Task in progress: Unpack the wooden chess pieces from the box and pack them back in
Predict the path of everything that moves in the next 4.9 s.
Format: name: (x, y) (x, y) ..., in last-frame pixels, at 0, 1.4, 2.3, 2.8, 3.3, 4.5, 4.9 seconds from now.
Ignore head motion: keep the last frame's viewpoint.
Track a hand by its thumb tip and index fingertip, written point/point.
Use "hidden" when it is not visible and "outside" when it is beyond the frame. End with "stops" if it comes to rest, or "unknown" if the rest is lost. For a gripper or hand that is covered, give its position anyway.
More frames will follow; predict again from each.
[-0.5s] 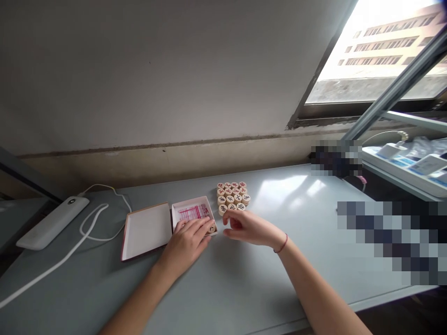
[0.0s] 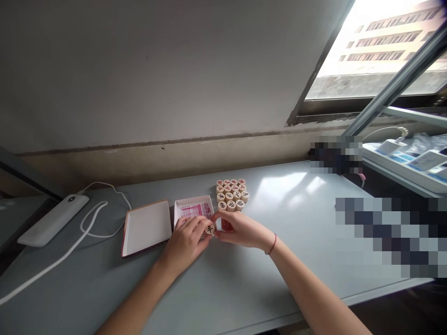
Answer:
folded red-lined chessboard sheet: (194, 214) (194, 214) (194, 214) (194, 214) (194, 214) (190, 226) (217, 220)
round wooden chess piece, black character: (210, 230) (211, 229) (248, 207) stops
left hand: (206, 234)/(213, 228) (209, 229)/(212, 228) (204, 235)/(206, 238) (196, 223)/(195, 221) (175, 218)/(179, 209) (177, 221)/(181, 214) (173, 220)/(177, 209)
right hand: (218, 235)/(214, 229) (224, 226)/(225, 222) (249, 205)/(260, 213) (245, 214)/(258, 217) (250, 215)/(262, 216) (197, 219)/(194, 216) (220, 209)/(218, 209)

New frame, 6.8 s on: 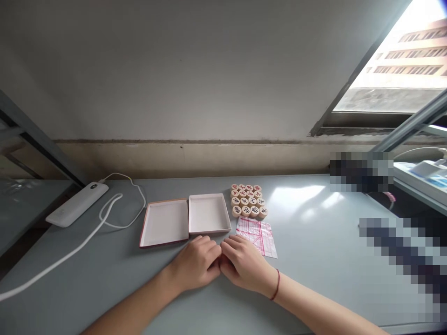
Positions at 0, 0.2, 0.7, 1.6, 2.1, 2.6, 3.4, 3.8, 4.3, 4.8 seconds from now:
white box base: (209, 213) (209, 213) (209, 213) (209, 213) (209, 213) (213, 222) (213, 231) (218, 234) stops
folded red-lined chessboard sheet: (257, 237) (257, 237) (257, 237) (257, 237) (253, 236) (254, 243) (253, 250) (218, 240) stops
left hand: (216, 259)/(214, 265) (214, 257)/(214, 262) (214, 255)/(214, 261) (216, 255)/(217, 262) (201, 227)/(207, 229) (208, 240)/(211, 245) (193, 223)/(197, 219) (196, 227)/(202, 223) stops
right hand: (225, 258)/(227, 264) (226, 257)/(229, 265) (227, 257)/(229, 265) (230, 254)/(231, 261) (254, 233)/(253, 228) (256, 233)/(250, 233) (253, 227)/(245, 229) (217, 224)/(211, 217) (211, 221)/(208, 219) (228, 191)/(228, 186)

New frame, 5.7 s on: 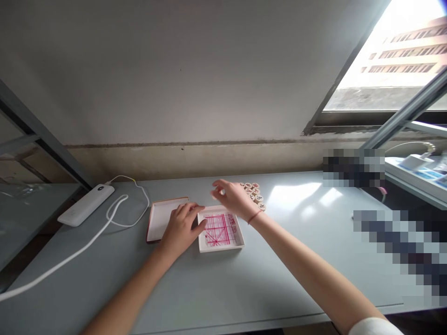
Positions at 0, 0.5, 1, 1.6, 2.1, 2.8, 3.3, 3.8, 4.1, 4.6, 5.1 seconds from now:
white box base: (220, 229) (220, 229) (218, 227) (218, 230) (218, 229) (223, 238) (219, 238) (219, 238) (223, 236) (226, 238) (226, 238)
round wooden chess piece, red character: (221, 192) (217, 208) (221, 210) (205, 219) stops
round wooden chess piece, red character: (242, 184) (242, 184) (242, 184) (242, 184) (242, 184) (242, 184) (240, 183) (240, 178) (230, 207) (218, 215) (214, 219)
left hand: (204, 220)/(206, 210) (215, 214)/(218, 205) (203, 216)/(206, 209) (203, 221)/(205, 207) (200, 221)/(201, 212) (209, 224)/(213, 213) (210, 225)/(209, 213) (205, 258)/(210, 210) (214, 261)/(214, 212) (219, 225)/(221, 207) (211, 221)/(216, 217)
right hand: (214, 191)/(213, 188) (219, 205)/(221, 206) (221, 214)/(214, 211) (211, 222)/(205, 221) (212, 223)/(206, 218) (229, 203)/(227, 203) (239, 185)/(239, 182) (234, 178)/(236, 172) (226, 205)/(225, 198) (218, 215)/(218, 207) (226, 203)/(227, 207)

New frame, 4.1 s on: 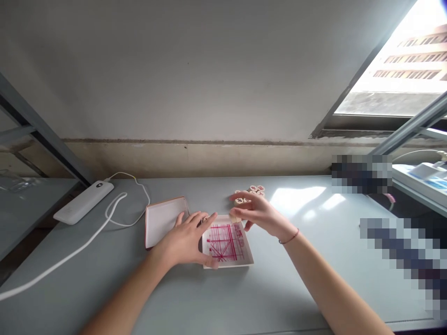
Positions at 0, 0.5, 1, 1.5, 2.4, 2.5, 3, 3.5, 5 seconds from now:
round wooden chess piece, red character: (235, 212) (223, 221) (217, 223) stops
round wooden chess piece, red character: (254, 188) (254, 188) (254, 188) (254, 188) (254, 188) (254, 188) (254, 188) (252, 184) (234, 235)
left hand: (216, 268)/(217, 216) (223, 231)/(225, 211) (213, 225)/(219, 221) (217, 225)/(221, 222) (212, 227)/(216, 215) (212, 226)/(216, 215) (217, 228)/(219, 215) (197, 212)/(198, 203) (231, 266)/(233, 267)
right hand: (231, 210)/(229, 202) (223, 221)/(222, 211) (232, 208)/(232, 212) (230, 210)/(229, 210) (223, 226)/(220, 222) (223, 225)/(221, 223) (239, 204)/(235, 200) (248, 188)/(249, 185) (234, 241)/(232, 242)

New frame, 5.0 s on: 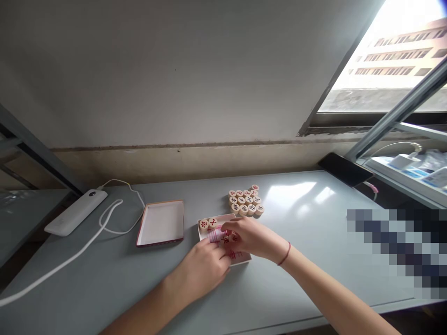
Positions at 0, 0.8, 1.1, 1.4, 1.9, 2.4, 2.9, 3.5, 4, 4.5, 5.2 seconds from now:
round wooden chess piece, red character: (229, 234) (228, 220) (232, 215) (224, 220) stops
round wooden chess piece, red character: (255, 188) (255, 188) (255, 188) (255, 188) (255, 188) (255, 188) (253, 185) (226, 217) (232, 224) (233, 220) (231, 219)
left hand: (228, 264)/(230, 265) (222, 230)/(223, 221) (221, 226)/(223, 216) (220, 231)/(221, 218) (217, 229)/(221, 219) (217, 228)/(219, 218) (217, 230)/(220, 218) (229, 222)/(231, 207) (228, 227)/(233, 228) (223, 224)/(218, 213) (218, 230)/(217, 219)
right hand: (230, 240)/(228, 240) (233, 216)/(231, 220) (232, 217)/(228, 213) (226, 221)/(222, 219) (224, 225)/(222, 222) (247, 188)/(248, 188) (250, 184)/(253, 186) (228, 217)/(229, 214) (237, 204)/(236, 202) (236, 223)/(230, 221) (231, 219)/(232, 220)

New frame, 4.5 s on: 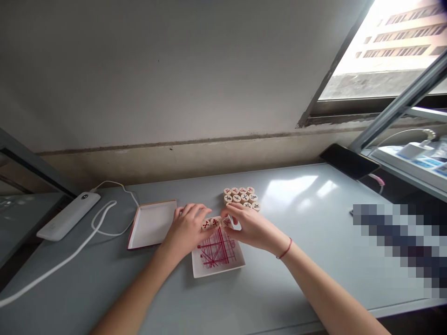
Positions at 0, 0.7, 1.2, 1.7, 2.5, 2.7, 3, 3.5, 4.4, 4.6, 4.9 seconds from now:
round wooden chess piece, red character: (227, 191) (227, 191) (225, 190) (218, 190) (206, 220) (201, 236) (198, 243) (198, 240) (196, 238) (196, 238) hidden
round wooden chess piece, red character: (235, 191) (235, 191) (235, 191) (235, 191) (235, 191) (235, 191) (235, 191) (235, 191) (233, 189) (233, 188) (212, 205)
left hand: (216, 226)/(211, 214) (211, 232)/(210, 220) (190, 227)/(193, 220) (191, 228)/(194, 217) (197, 246)/(196, 248) (188, 238)/(191, 241) (182, 232)/(193, 231) (187, 239)/(200, 223) (195, 243)/(203, 225) (195, 241)/(203, 226) (202, 230)/(204, 211)
right hand: (228, 225)/(223, 223) (224, 221)/(226, 221) (224, 192)/(225, 187) (216, 194)/(213, 186) (206, 224)/(206, 219) (204, 237)/(202, 230) (202, 249)/(196, 246) (204, 243)/(200, 238) (232, 193)/(231, 188) (232, 192)/(231, 187) (210, 208)/(209, 199)

